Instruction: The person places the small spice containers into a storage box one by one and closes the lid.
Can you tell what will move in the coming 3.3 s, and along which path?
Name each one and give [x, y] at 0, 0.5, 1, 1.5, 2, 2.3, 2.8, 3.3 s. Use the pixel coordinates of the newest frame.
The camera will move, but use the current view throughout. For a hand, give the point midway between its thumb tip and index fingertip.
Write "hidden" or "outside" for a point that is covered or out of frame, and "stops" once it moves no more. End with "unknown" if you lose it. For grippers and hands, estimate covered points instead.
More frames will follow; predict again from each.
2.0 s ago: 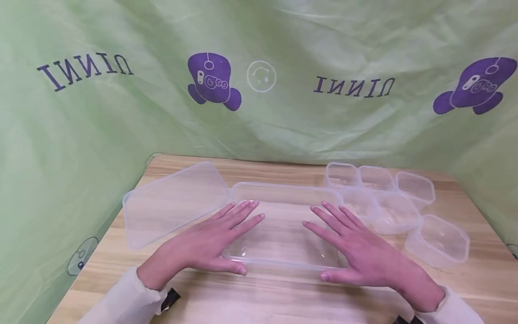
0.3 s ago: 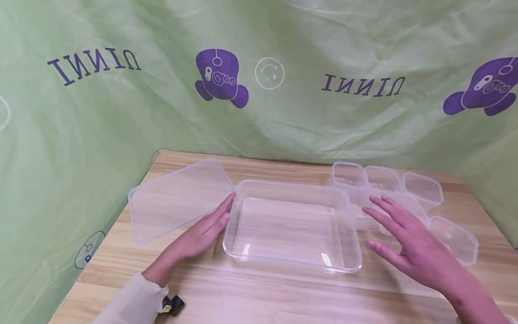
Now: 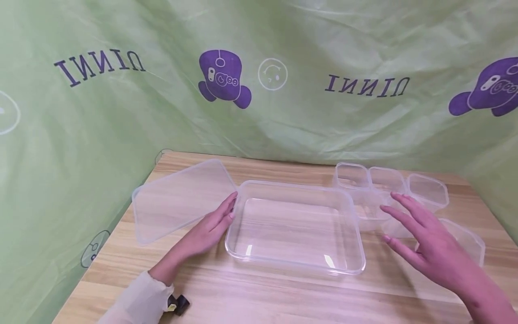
right hand: [384, 226] [410, 217] [433, 222] [450, 232] [456, 237] [457, 245] [461, 256] [470, 263]

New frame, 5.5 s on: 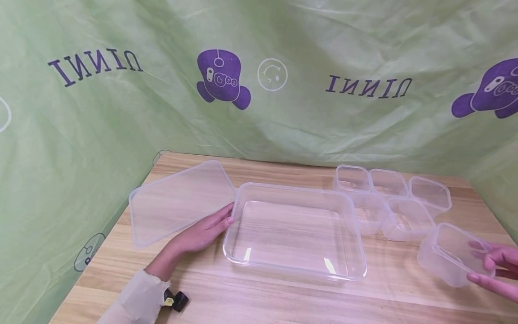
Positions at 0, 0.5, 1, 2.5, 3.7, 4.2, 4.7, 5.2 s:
small clear plastic container: [456, 255] [448, 253] [436, 248] [372, 212] [348, 205] [343, 206] [339, 208] [338, 209]
right hand: [483, 276] [475, 273] [466, 268] [396, 229] [369, 220] [361, 220] [356, 222] [354, 222]

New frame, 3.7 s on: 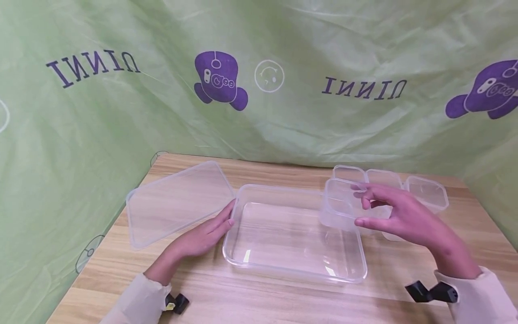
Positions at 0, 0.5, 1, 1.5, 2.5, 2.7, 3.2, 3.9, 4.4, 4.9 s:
small clear plastic container: [345, 205] [340, 206] [336, 208] [335, 209] [333, 212] [332, 213] stops
right hand: [365, 219] [357, 220] [352, 222] [351, 222] [350, 227] [349, 228] [348, 229] [344, 228] [341, 215] [349, 215]

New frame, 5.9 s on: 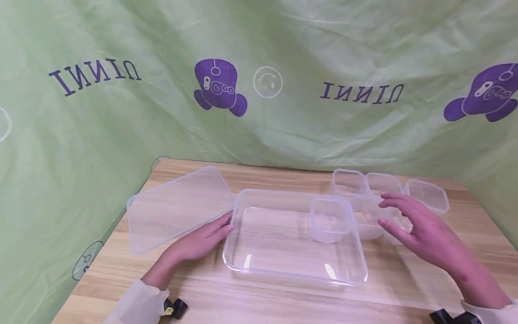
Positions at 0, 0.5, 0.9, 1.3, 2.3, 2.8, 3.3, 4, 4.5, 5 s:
right hand: [381, 217] [396, 221] [409, 226] [416, 229] [419, 241] [421, 244] [427, 244] [424, 245] stops

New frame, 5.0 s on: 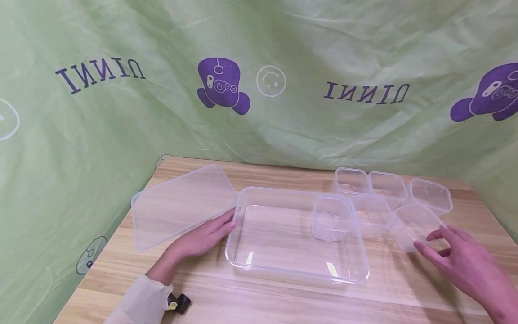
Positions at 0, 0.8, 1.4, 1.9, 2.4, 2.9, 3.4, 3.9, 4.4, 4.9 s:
small clear plastic container: [417, 228] [421, 232] [424, 232] [429, 230] [427, 225] [429, 218] [407, 215] [386, 217] [366, 223] [351, 229]
right hand: [425, 244] [433, 248] [435, 250] [443, 247] [440, 246] [444, 239] [422, 240] [406, 243] [388, 247] [376, 253]

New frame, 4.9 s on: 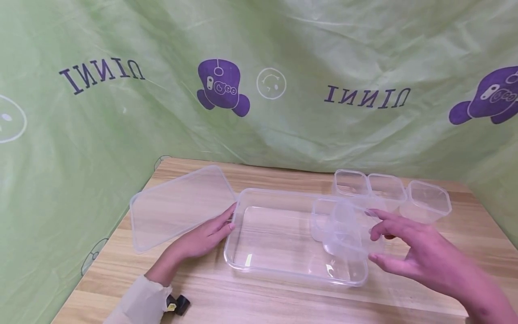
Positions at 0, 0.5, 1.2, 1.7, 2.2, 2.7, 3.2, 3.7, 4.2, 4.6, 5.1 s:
small clear plastic container: [350, 231] [341, 240] [339, 249] [341, 255] [341, 258] [342, 258] [342, 259] [341, 259] stops
right hand: [375, 255] [365, 262] [362, 270] [360, 274] [359, 280] [360, 282] [359, 282] [358, 282] [357, 286] [359, 285] [357, 274]

